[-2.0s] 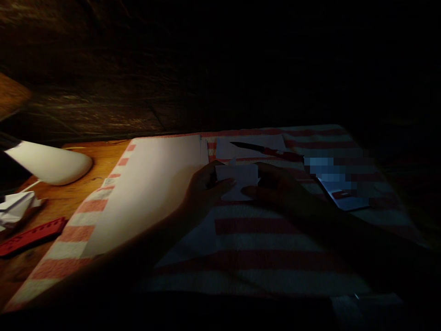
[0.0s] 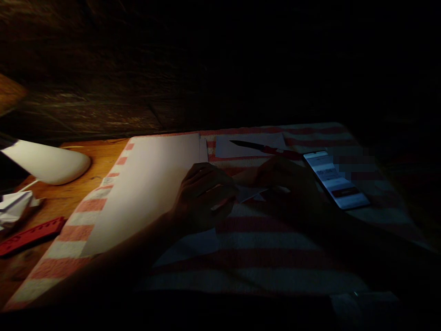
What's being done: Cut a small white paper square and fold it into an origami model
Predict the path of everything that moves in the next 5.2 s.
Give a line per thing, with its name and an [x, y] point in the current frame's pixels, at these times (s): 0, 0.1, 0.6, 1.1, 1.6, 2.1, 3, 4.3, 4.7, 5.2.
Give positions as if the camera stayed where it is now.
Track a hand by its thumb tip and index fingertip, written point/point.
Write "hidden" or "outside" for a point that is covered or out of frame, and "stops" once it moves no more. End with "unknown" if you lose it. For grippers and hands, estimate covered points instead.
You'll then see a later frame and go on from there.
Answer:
folded white origami paper: [249, 193] [250, 188] [244, 183] [239, 196] [240, 201] [239, 192] [242, 195] [243, 201] [243, 198] [242, 193]
left hand: [232, 195]/[237, 194] [232, 193]/[238, 189] [229, 183]/[232, 182] [226, 199]/[237, 193] [223, 211]/[238, 199] [228, 185]/[227, 177] [240, 192]/[231, 167] [248, 220]/[237, 196] [246, 204]/[237, 189] [248, 207]/[241, 188]
right hand: [257, 190]/[254, 190] [257, 187]/[253, 188] [250, 197]/[250, 179] [254, 198]/[248, 194] [254, 207]/[248, 194] [248, 191]/[245, 178] [264, 186]/[259, 190] [244, 208]/[245, 192] [248, 193]/[258, 187] [247, 199]/[258, 189]

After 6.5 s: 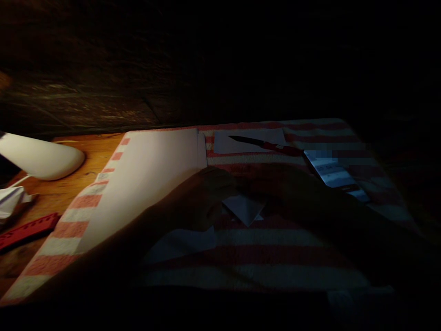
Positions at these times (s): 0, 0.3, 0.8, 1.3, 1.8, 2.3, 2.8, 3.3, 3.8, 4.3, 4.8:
folded white origami paper: [245, 206] [247, 211] [248, 210] [246, 207] [243, 196] [244, 199] [244, 197] [244, 200] [247, 209] [246, 209] [244, 204]
left hand: [221, 202]/[241, 195] [233, 219]/[244, 209] [239, 215]/[236, 215] [237, 210]/[234, 213] [238, 196]/[236, 200] [239, 200]/[240, 204] [239, 198]/[237, 202] [240, 199]/[235, 204] [240, 208]/[239, 209] stops
right hand: [257, 202]/[238, 192] [260, 221]/[248, 202] [254, 211]/[251, 207] [252, 209]/[252, 206] [253, 195]/[240, 184] [251, 201]/[242, 194] [251, 198]/[245, 195] [250, 201]/[245, 193] [249, 206]/[248, 204] [250, 212]/[247, 212] [249, 210]/[244, 204]

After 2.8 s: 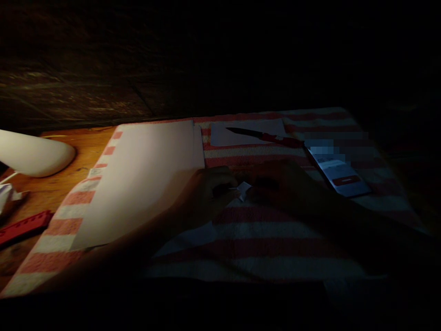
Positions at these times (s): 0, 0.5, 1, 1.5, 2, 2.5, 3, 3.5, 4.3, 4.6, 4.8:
folded white origami paper: [243, 190] [243, 193] [246, 203] [245, 202] [243, 197] [243, 195] [242, 189] [243, 186] [243, 195] stops
left hand: [238, 191]/[235, 195] [238, 193]/[233, 198] [238, 202]/[237, 203] [237, 203]/[239, 206] [237, 200]/[240, 204] [236, 197]/[240, 204] [236, 195]/[234, 200] [237, 190]/[240, 190] [240, 198]/[237, 200] [240, 196]/[239, 198] [239, 195]/[239, 195]
right hand: [249, 192]/[244, 189] [248, 195]/[243, 187] [248, 200]/[247, 198] [249, 206]/[246, 206] [248, 203]/[243, 197] [249, 204]/[245, 198] [250, 195]/[239, 185] [252, 189]/[235, 178] [250, 193]/[248, 191] [250, 194]/[244, 187] [247, 194]/[244, 185]

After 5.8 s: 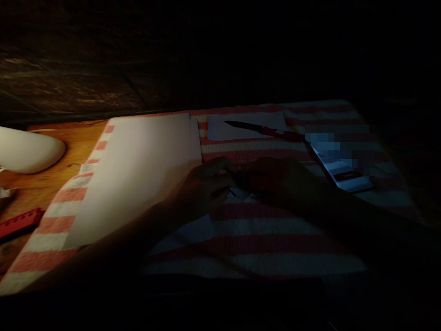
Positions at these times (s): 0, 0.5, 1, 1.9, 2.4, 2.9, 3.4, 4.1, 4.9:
left hand: [229, 187]/[234, 192] [229, 189]/[240, 191] [228, 189]/[240, 190] [227, 201]/[237, 200] [234, 202]/[238, 183] [240, 217]/[240, 203] [240, 202]/[243, 205] [240, 194]/[242, 192] [237, 200]/[241, 193]
right hand: [252, 187]/[242, 185] [255, 188]/[244, 187] [257, 187]/[252, 189] [256, 200]/[258, 191] [253, 185]/[241, 168] [257, 204]/[247, 189] [256, 202]/[249, 191] [248, 200]/[254, 195] [251, 202]/[249, 200]

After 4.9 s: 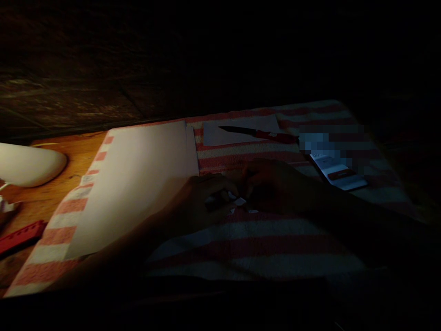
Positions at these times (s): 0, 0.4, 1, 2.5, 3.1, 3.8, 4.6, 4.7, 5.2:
folded white origami paper: [239, 200] [238, 196] [238, 196] [233, 189] [232, 191] [234, 198] [236, 175] [235, 175] [236, 180]
left hand: [233, 204]/[237, 197] [234, 201]/[231, 205] [234, 201]/[230, 204] [232, 200]/[227, 203] [231, 199]/[231, 195] [221, 204]/[241, 203] [220, 180]/[220, 172] [222, 180]/[221, 174] [223, 183]/[222, 186]
right hand: [247, 205]/[245, 203] [246, 203]/[247, 201] [244, 202]/[247, 199] [243, 197]/[246, 194] [241, 196]/[247, 192] [251, 211]/[245, 196] [241, 180]/[247, 182] [241, 178]/[248, 182] [238, 186]/[246, 183]

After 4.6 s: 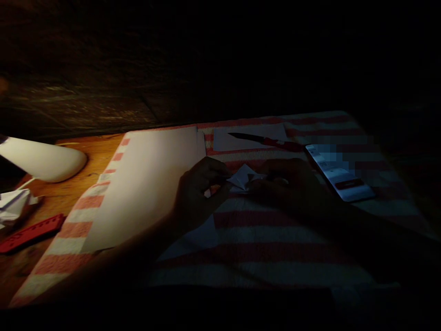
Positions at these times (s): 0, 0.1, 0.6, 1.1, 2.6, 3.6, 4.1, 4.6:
folded white origami paper: [245, 179] [244, 180] [246, 184] [243, 193] [244, 197] [247, 198] [249, 192] [246, 193]
left hand: [230, 184]/[230, 176] [232, 184]/[231, 178] [233, 187]/[232, 189] [238, 193]/[233, 185] [236, 206]/[249, 185] [246, 205]/[248, 201] [244, 197]/[246, 200] [243, 199]/[253, 197]
right hand: [250, 184]/[255, 187] [250, 182]/[256, 187] [248, 190]/[255, 188] [252, 187]/[254, 183] [255, 189]/[250, 180] [258, 197]/[258, 197] [257, 190]/[253, 191] [256, 193]/[249, 194]

